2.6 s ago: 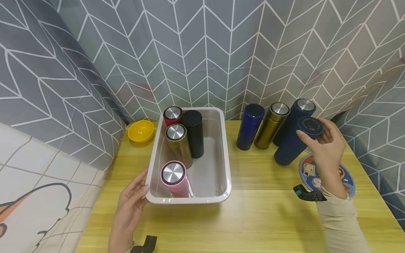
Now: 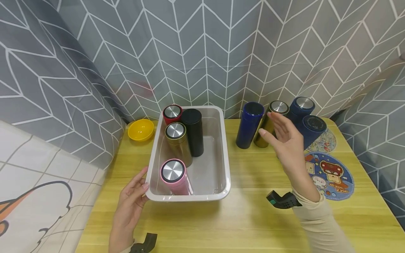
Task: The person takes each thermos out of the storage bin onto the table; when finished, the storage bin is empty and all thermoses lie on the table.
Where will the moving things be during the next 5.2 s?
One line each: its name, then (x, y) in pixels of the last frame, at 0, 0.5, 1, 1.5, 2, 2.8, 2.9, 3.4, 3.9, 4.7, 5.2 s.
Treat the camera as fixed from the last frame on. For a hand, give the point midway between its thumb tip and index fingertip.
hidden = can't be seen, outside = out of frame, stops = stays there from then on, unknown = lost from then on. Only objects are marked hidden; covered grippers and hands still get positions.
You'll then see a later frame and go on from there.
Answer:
pink thermos: (177, 179) (177, 179) (177, 179) (177, 179) (176, 177) (175, 178) (176, 178) (178, 177) (182, 172) (206, 155) (249, 140)
right hand: (266, 121) (224, 142) (196, 160) (178, 172) (168, 177) (168, 178) (169, 178) (172, 177) (176, 171) (210, 150) (254, 123)

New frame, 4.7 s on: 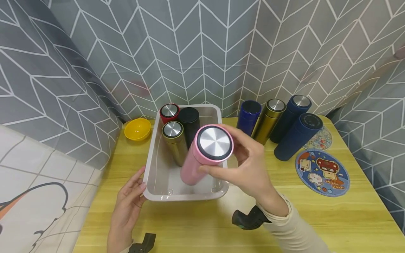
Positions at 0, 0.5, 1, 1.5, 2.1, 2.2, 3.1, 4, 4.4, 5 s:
pink thermos: (204, 155) (248, 139) (276, 127) (273, 136) (275, 140) (274, 140) (274, 138) stops
right hand: (208, 149) (252, 122) (283, 110) (279, 121) (280, 128) (279, 128) (283, 125) (286, 121) (269, 117) (224, 116)

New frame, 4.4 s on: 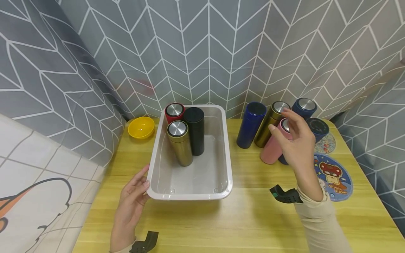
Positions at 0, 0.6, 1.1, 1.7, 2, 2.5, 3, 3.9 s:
right hand: (275, 120) (230, 117) (210, 118) (197, 118) (194, 118) (192, 116) (192, 119) (193, 122)

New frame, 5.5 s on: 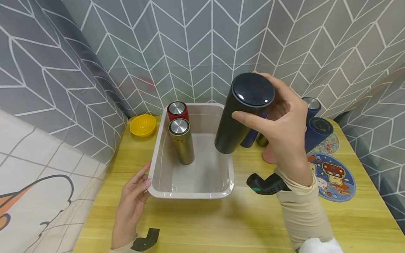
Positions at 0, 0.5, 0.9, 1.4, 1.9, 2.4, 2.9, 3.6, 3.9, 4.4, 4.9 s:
black thermos: (240, 114) (257, 122) (263, 129) (256, 139) (254, 141) (255, 142) (256, 141) stops
right hand: (243, 95) (263, 103) (267, 109) (257, 123) (257, 129) (257, 130) (258, 128) (259, 126) (261, 125) (260, 116) (232, 112)

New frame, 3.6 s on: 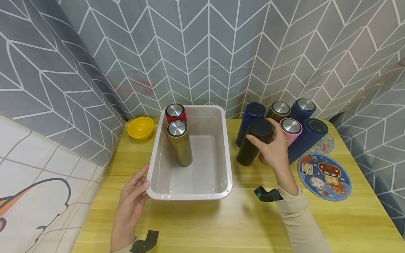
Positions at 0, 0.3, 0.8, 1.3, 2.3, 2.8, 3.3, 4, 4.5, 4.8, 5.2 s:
right hand: (256, 127) (258, 126) (257, 117) (230, 113) (179, 128) (174, 130) (173, 133) (174, 135) (175, 139) (177, 137) (182, 130)

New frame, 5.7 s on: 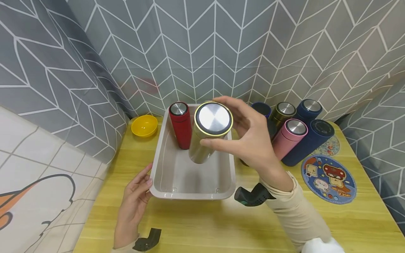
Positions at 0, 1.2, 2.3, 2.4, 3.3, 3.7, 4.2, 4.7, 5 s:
gold thermos: (207, 133) (284, 152) (291, 164) (292, 163) (295, 164) (294, 164) (294, 164) (287, 167) (287, 167)
right hand: (208, 122) (291, 132) (298, 151) (298, 151) (301, 153) (302, 154) (303, 153) (308, 150) (302, 141)

